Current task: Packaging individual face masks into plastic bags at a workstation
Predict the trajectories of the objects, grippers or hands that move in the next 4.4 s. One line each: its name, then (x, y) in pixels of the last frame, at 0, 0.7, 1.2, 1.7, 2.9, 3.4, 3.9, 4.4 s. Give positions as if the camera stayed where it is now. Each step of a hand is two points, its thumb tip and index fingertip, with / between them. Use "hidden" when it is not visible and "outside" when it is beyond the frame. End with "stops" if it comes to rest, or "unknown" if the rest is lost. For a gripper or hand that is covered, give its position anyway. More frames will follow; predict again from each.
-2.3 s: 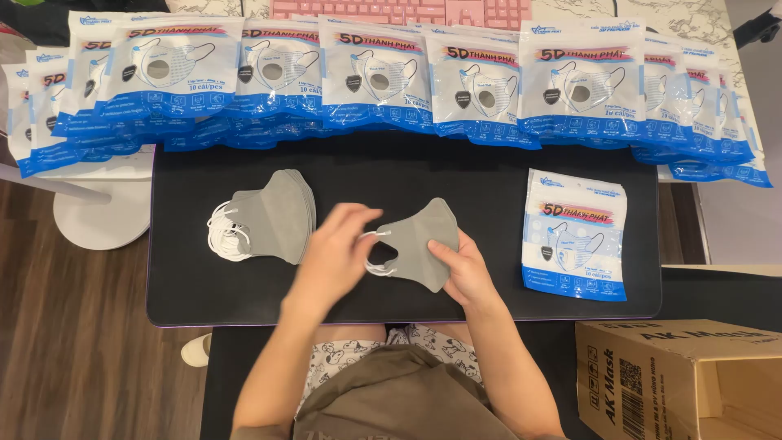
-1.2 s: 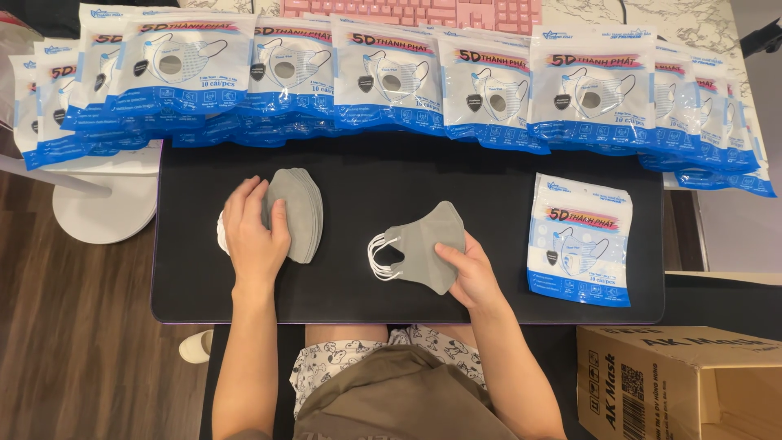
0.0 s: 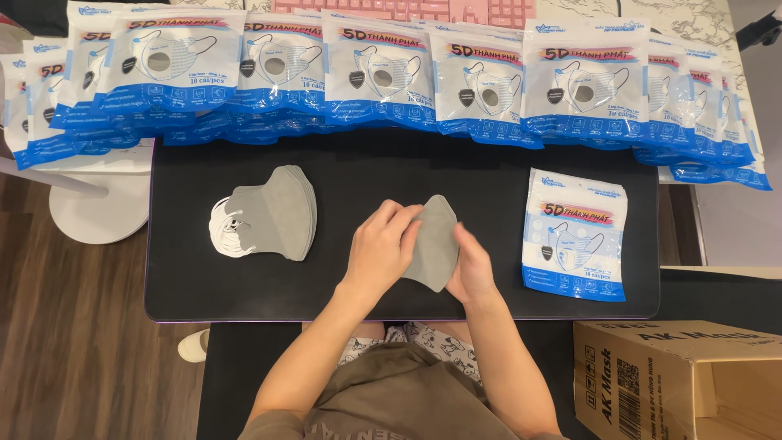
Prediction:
bunch of grey face masks: (428, 246) (420, 244) (417, 249) (419, 243) (440, 234) (430, 245) (429, 244) (420, 243)
grey face mask: (275, 214) (275, 214) (275, 214) (282, 209) (405, 257) (432, 245) (431, 245) hidden
left hand: (415, 222)/(419, 212) (362, 210)/(355, 191) (272, 197)/(265, 180) (264, 199)/(258, 180) (391, 232)/(389, 219) (420, 219)/(418, 212) (421, 220)/(417, 211) (294, 198)/(285, 190)
right hand: (458, 219)/(430, 213) (429, 240)/(425, 225) (428, 239)/(420, 222) (429, 238)/(424, 220) (431, 239)/(427, 222) (441, 234)/(429, 218) (430, 240)/(428, 221) (429, 240)/(426, 220)

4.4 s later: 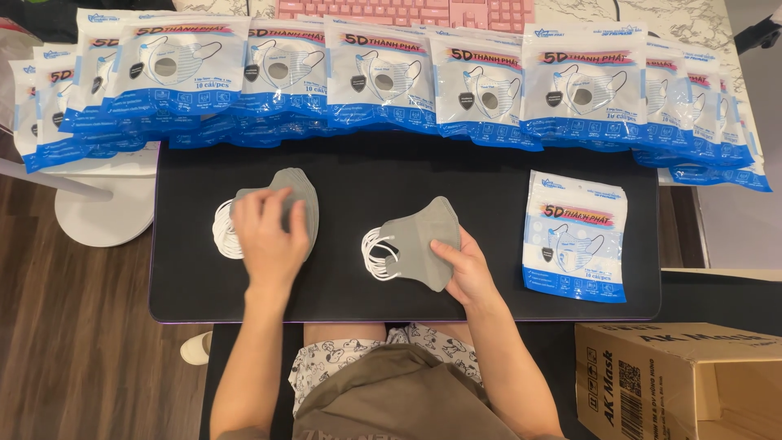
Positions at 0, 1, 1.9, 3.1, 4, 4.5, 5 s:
grey face mask: (293, 202) (289, 209) (340, 238) (426, 248) hidden hidden hidden
left hand: (298, 200)/(289, 192) (277, 202)/(264, 184) (313, 230)/(307, 221) (417, 223)/(417, 212) (278, 200)/(267, 185) (279, 200)/(267, 184) (272, 199)/(267, 203)

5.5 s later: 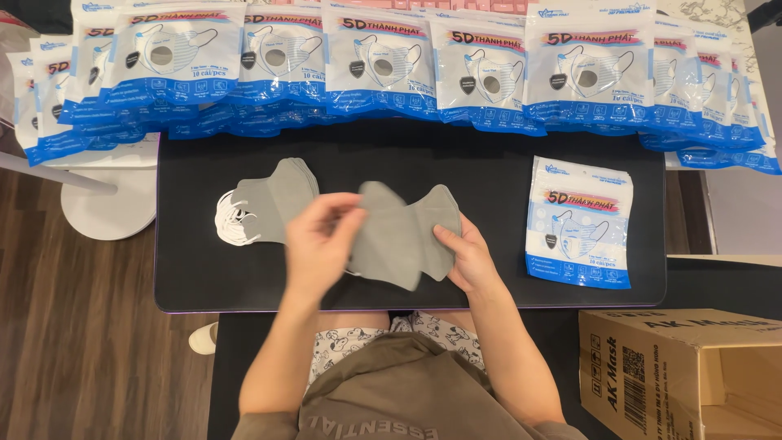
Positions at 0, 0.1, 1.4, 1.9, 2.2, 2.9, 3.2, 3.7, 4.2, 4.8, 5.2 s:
bunch of grey face masks: (434, 232) (444, 220) (422, 234) (421, 233) (421, 233) (421, 233) (442, 217) (433, 233) (426, 233) stops
grey face mask: (386, 237) (416, 237) hidden hidden hidden hidden hidden hidden hidden hidden hidden
grey face mask: (275, 202) (275, 202) (275, 202) (275, 202) (282, 198) (291, 205) (407, 242) (435, 230) hidden hidden hidden
left hand: (362, 212)/(358, 199) (402, 213)/(399, 199) (313, 185)/(307, 176) (279, 188)/(276, 174) (281, 190)/(265, 170) (276, 203)/(262, 198) (409, 228)/(402, 210) (427, 211)/(422, 199) (408, 208)/(400, 190) (281, 189)/(277, 175) (274, 191)/(274, 173)
right hand: (436, 225)/(431, 210) (435, 227)/(430, 213) (435, 226)/(430, 210) (433, 225)/(429, 209) (434, 225)/(429, 209) (435, 224)/(430, 209) (437, 230)/(432, 214) (451, 216)/(434, 199) (434, 228)/(431, 210) stops

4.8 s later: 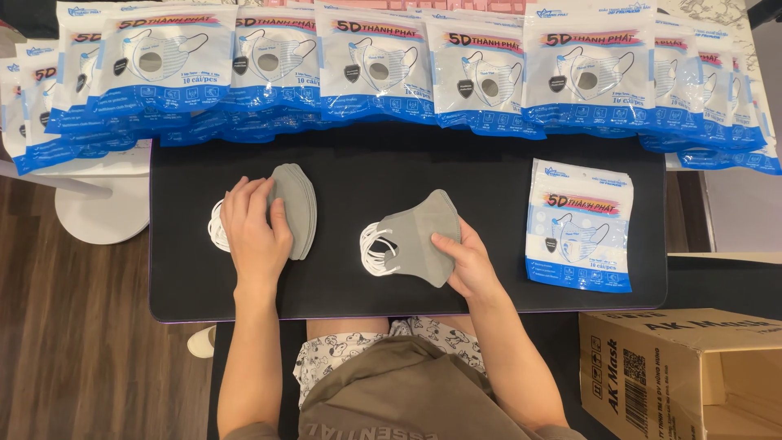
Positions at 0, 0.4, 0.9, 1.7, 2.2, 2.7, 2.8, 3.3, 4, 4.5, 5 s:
bunch of grey face masks: (422, 240) (420, 240) (421, 240) (443, 230) (434, 240) (433, 240) (433, 240) (422, 240) stops
grey face mask: (290, 210) (287, 209) (286, 210) (420, 249) (436, 241) (434, 242) (433, 241) hidden hidden hidden hidden
grey face mask: hidden hidden hidden (278, 214) (278, 214) (278, 214) (278, 214) (278, 214) (278, 214) (289, 211) (301, 222)
left hand: (278, 197)/(272, 182) (270, 199)/(269, 181) (272, 199)/(260, 179) (412, 227)/(412, 214) (423, 214)/(421, 206) (422, 214)/(421, 206) (422, 214)/(421, 205) (371, 208)/(365, 191) (275, 191)/(263, 173) (279, 191)/(269, 177) (265, 206)/(264, 210)
right hand: (432, 232)/(430, 216) (431, 233)/(428, 215) (432, 234)/(429, 215) (434, 235)/(430, 219) (446, 225)/(430, 208) (428, 240)/(429, 213) (429, 240)/(430, 214) (433, 234)/(430, 214) stops

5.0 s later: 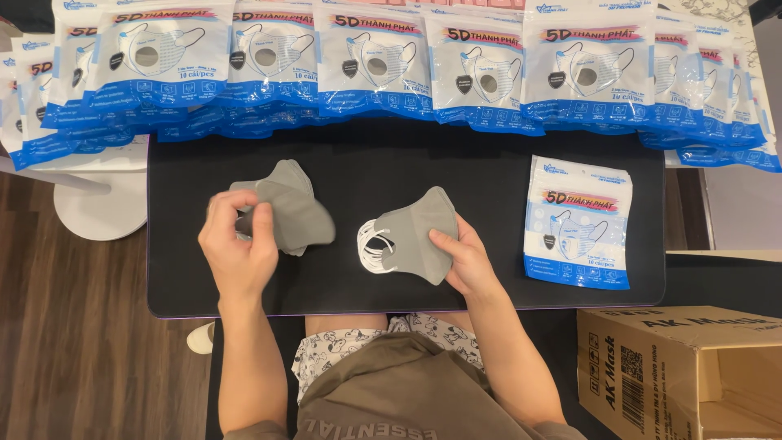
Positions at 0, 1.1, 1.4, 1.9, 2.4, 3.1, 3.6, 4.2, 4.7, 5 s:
bunch of grey face masks: (418, 237) (431, 236) (413, 234) (419, 234) (414, 233) (443, 243) (440, 257) (443, 266) (444, 260) (450, 261)
grey face mask: (295, 216) (434, 237) hidden hidden hidden hidden hidden hidden hidden hidden
blue and white plastic mask bag: (578, 222) (578, 222) (578, 222) (581, 225) (554, 227) (364, 246) (375, 216) (364, 221) (375, 216) (391, 225)
left hand: (262, 201)/(260, 206) (420, 214)/(418, 201) (525, 233)/(523, 215) (544, 230)/(532, 216) (521, 215)/(522, 205) (415, 228)/(394, 220) (403, 257)/(404, 204) (405, 253)/(412, 248) (403, 262)/(418, 252) (417, 270)/(438, 238)
right hand: (430, 228)/(426, 211) (428, 235)/(426, 209) (424, 234)/(426, 215) (434, 234)/(433, 210) (438, 235)/(439, 209) (438, 247)/(439, 224) (434, 259)/(444, 253) (445, 278)/(447, 277) (433, 263)/(434, 259) (425, 260)/(435, 247)

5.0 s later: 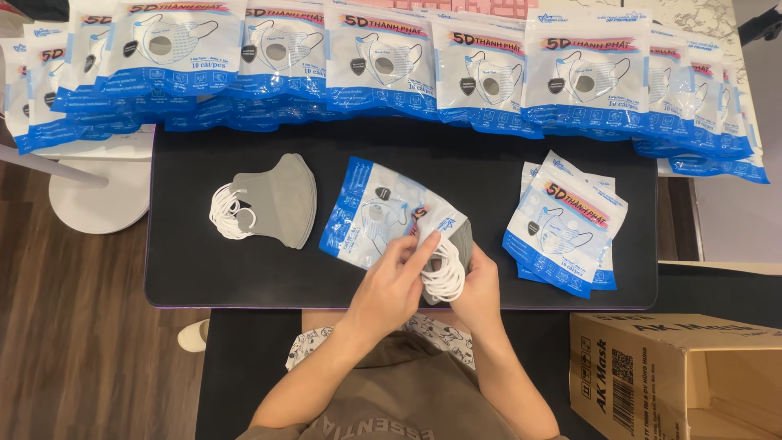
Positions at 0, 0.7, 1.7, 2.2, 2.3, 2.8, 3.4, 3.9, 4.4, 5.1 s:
blue and white plastic mask bag: (391, 221) (427, 246) (419, 244) (409, 275) (409, 272) (421, 270) (418, 275) (422, 279) (423, 281) (422, 290)
left hand: (415, 267)/(437, 236) (457, 316)/(470, 282) (429, 308)/(444, 278) (367, 274)/(377, 271) (370, 272)/(375, 264) (362, 269)/(362, 263) (357, 273)/(358, 279) (370, 278)/(370, 277) (386, 283)/(384, 280) (395, 290)/(393, 292)
right hand: (423, 257)/(433, 245) (435, 261)/(436, 263) (437, 270)/(437, 259) (466, 283)/(458, 284) (471, 279)/(465, 278) (490, 268)/(521, 265) (481, 277)/(510, 284) (476, 278)/(502, 283) (465, 282)/(490, 285) (449, 291)/(473, 294)

